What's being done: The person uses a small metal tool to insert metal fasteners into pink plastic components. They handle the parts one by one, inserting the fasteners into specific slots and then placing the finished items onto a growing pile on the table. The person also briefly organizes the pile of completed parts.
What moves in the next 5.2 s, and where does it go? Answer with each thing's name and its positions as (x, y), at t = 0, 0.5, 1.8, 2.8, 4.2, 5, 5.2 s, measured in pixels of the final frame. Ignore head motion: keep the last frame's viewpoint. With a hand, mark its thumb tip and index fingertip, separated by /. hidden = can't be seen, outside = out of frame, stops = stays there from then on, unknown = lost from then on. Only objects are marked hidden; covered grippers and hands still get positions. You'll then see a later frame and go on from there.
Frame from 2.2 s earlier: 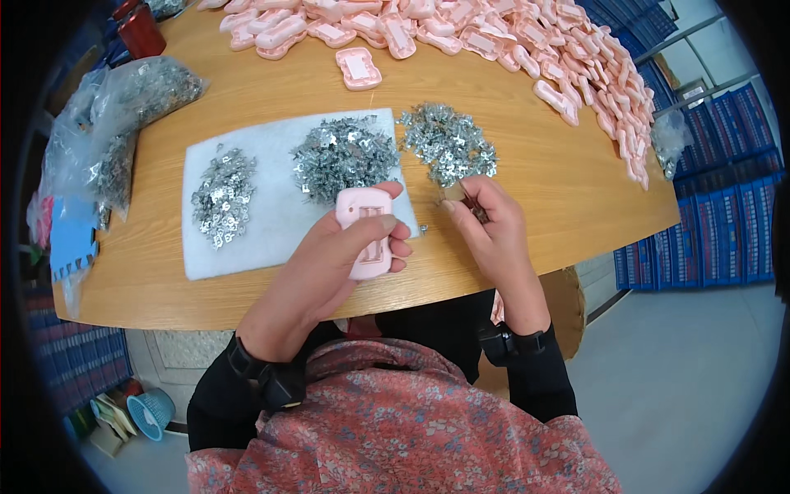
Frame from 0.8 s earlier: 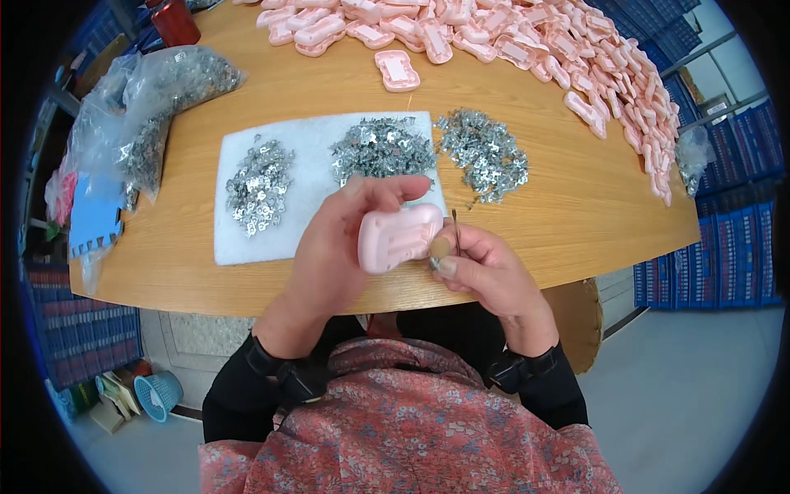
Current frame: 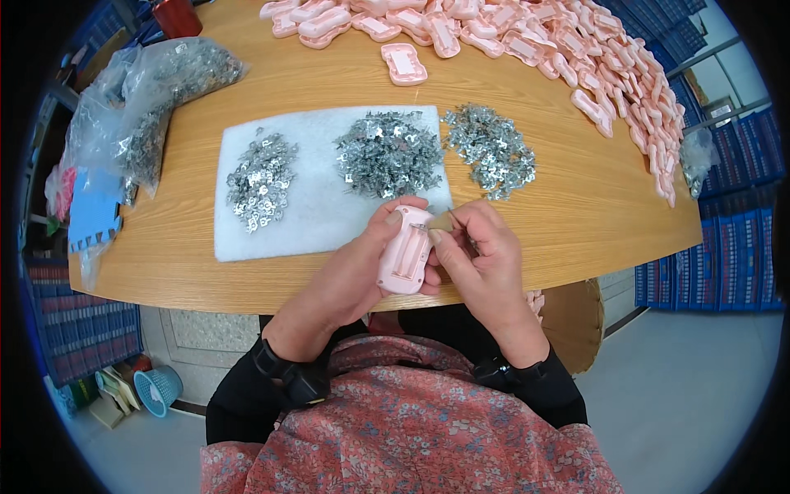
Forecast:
pink plastic casing: (406, 249) (411, 251) (389, 243) (321, 302) (277, 262) (294, 216) (312, 211)
small metal screwdriver: (462, 230) hidden (446, 267) (363, 199) (366, 193) (347, 187) (377, 195)
small metal contact clip: hidden hidden hidden hidden hidden (329, 217) (343, 208)
left hand: (397, 209)/(426, 205) (397, 215)/(424, 208) (402, 232)/(414, 214) (321, 295)/(356, 257) (264, 240)/(294, 210) (325, 222)/(299, 173) (346, 221)/(323, 172)
right hand: (434, 237)/(441, 228) (439, 250)/(441, 230) (422, 265)/(424, 241) (339, 207)/(337, 191) (358, 204)/(348, 186) (333, 218)/(346, 204) (350, 216)/(363, 209)

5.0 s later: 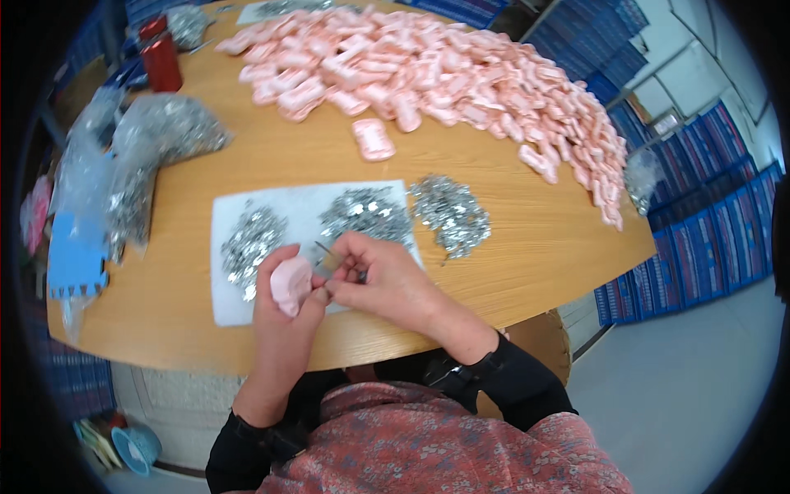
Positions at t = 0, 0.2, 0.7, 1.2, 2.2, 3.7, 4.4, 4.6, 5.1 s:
pink plastic casing: (291, 285) (308, 280) (332, 275) (348, 299) (358, 311) (343, 321) (288, 366) (271, 361) (265, 354)
small metal screwdriver: (338, 259) (363, 265) (394, 260) (408, 251) (389, 288) (398, 282) (301, 284) (275, 279) (296, 276)
small metal contact clip: (325, 285) (335, 277) (365, 281) (385, 265) hidden hidden hidden hidden hidden
left hand: (320, 290)/(293, 246) (336, 288)/(315, 245) (361, 289)/(342, 239) (351, 275)/(363, 257) (332, 272)/(378, 275) (348, 296)/(376, 294) (273, 352)/(299, 326) (251, 347)/(274, 322) (258, 346)/(278, 309)
right hand: (329, 286)/(338, 273) (342, 284)/(351, 277) (374, 283)/(371, 273) (385, 280)/(384, 264) (375, 288)/(376, 275) (376, 300)/(376, 286) (303, 295)/(300, 282) (288, 291)/(284, 276) (303, 286)/(299, 273)

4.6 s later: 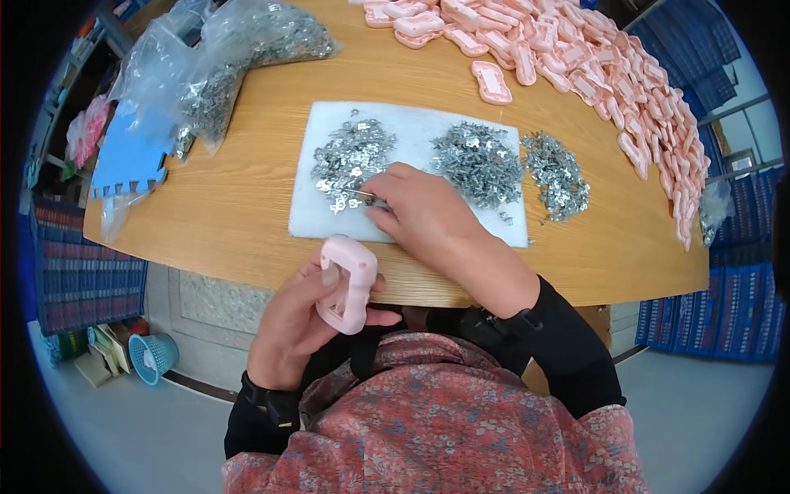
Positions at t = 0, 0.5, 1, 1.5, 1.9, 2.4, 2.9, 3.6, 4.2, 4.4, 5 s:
pink plastic casing: (347, 284) (340, 276) (339, 269) (374, 258) (384, 255) (391, 252) (429, 266) (404, 262) (417, 273) (434, 287) (589, 339)
small metal screwdriver: (368, 196) (390, 199) (396, 194) (415, 219) (416, 224) (454, 227) (467, 210) (467, 224) (504, 236) (502, 259) (568, 273)
small metal contact clip: hidden (378, 208) (378, 208) (389, 229) (394, 227) hidden hidden hidden hidden hidden hidden
left hand: (330, 263)/(359, 242) (338, 263)/(365, 228) (315, 238)/(361, 220) (340, 218)/(387, 202) (355, 217)/(397, 205) (361, 210)/(402, 200) (428, 253)/(431, 218) (412, 235)/(442, 236) (421, 232)/(465, 240) (438, 254)/(483, 264) (416, 232)/(427, 231)
right hand: (380, 212)/(378, 195) (397, 211)/(394, 196) (396, 204)/(400, 194) (399, 234)/(407, 225) (410, 232)/(415, 225) (434, 224)/(433, 198) (446, 224)/(438, 220) (439, 240)/(446, 236) (475, 252)/(467, 233) (478, 285)/(460, 260) (603, 350)/(599, 341)

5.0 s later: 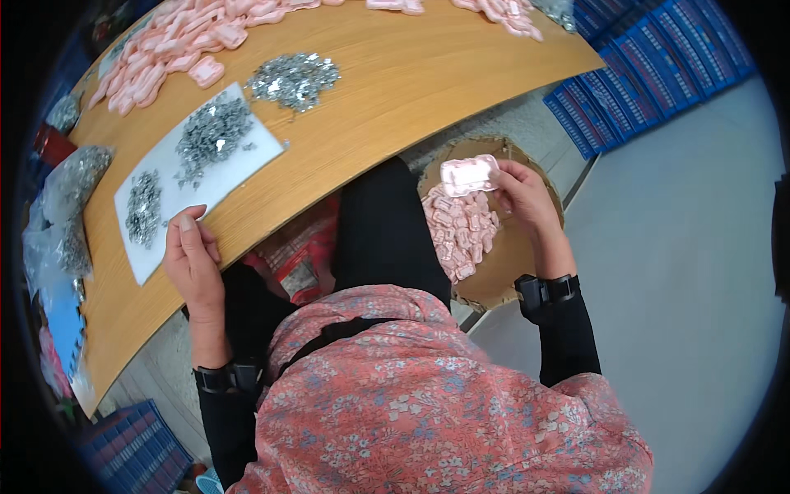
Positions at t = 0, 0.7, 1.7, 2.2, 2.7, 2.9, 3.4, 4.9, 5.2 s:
small metal screwdriver: (326, 135) (411, 112) (367, 108) stops
pile of pink plastic casings: (216, 25) (216, 25) (216, 25) (216, 25) outside outside outside outside outside
left hand: (185, 218)/(204, 210) (189, 218)/(207, 216) (197, 219)/(216, 232) (245, 65)/(245, 65) outside outside outside (438, 4)/outside (399, 0)/outside
right hand: (493, 173)/(485, 170) (420, 120)/(418, 106) (391, 70)/(394, 58) outside outside outside outside outside outside

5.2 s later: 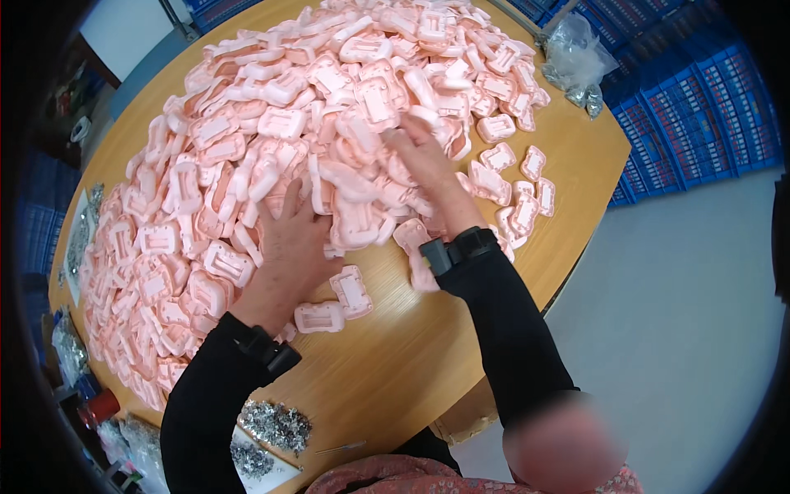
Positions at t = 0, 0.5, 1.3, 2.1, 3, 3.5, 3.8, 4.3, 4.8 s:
pile of pink plastic casings: (290, 167) (255, 195) (265, 196) (236, 196) (215, 281) (196, 295) (191, 299) (189, 277) (202, 274)
left hand: (335, 263)/(325, 216) (213, 300)/(198, 268) (431, 355)/(440, 328) (247, 320)/(248, 295) (276, 384)/(280, 373) (210, 377)/(213, 363) (200, 397)/(196, 382) (204, 460)/(192, 450) outside
right hand: (388, 132)/(395, 118) (233, 207)/(245, 175) (471, 160)/(487, 146) (302, 226)/(319, 177) (288, 249)/(307, 210) (310, 352)/(309, 314) (332, 394)/(320, 364) (323, 316)/(335, 287) (334, 240)/(348, 216)

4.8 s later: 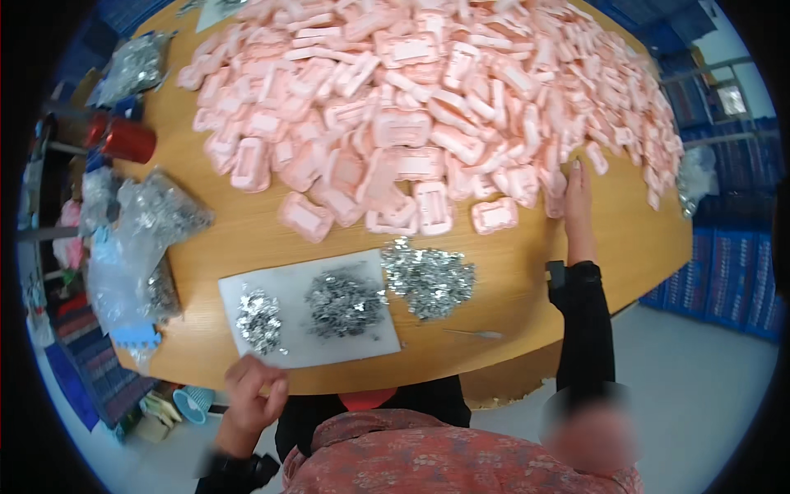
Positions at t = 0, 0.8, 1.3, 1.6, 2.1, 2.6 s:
pile of pink plastic casings: (413, 99) (422, 74) (416, 86) (404, 104) (404, 100) (421, 96)
left hand: (281, 378)/(276, 378) (389, 204)/(398, 168) (304, 184)/(311, 157) (300, 201)/(308, 180) (343, 218)/(357, 200) (296, 241)/(302, 233)
right hand: (572, 162)/(573, 157) (546, 109)/(563, 100) (507, 91)/(518, 83) (578, 177)/(599, 173) (446, 154)/(492, 125) (579, 137)/(582, 136)

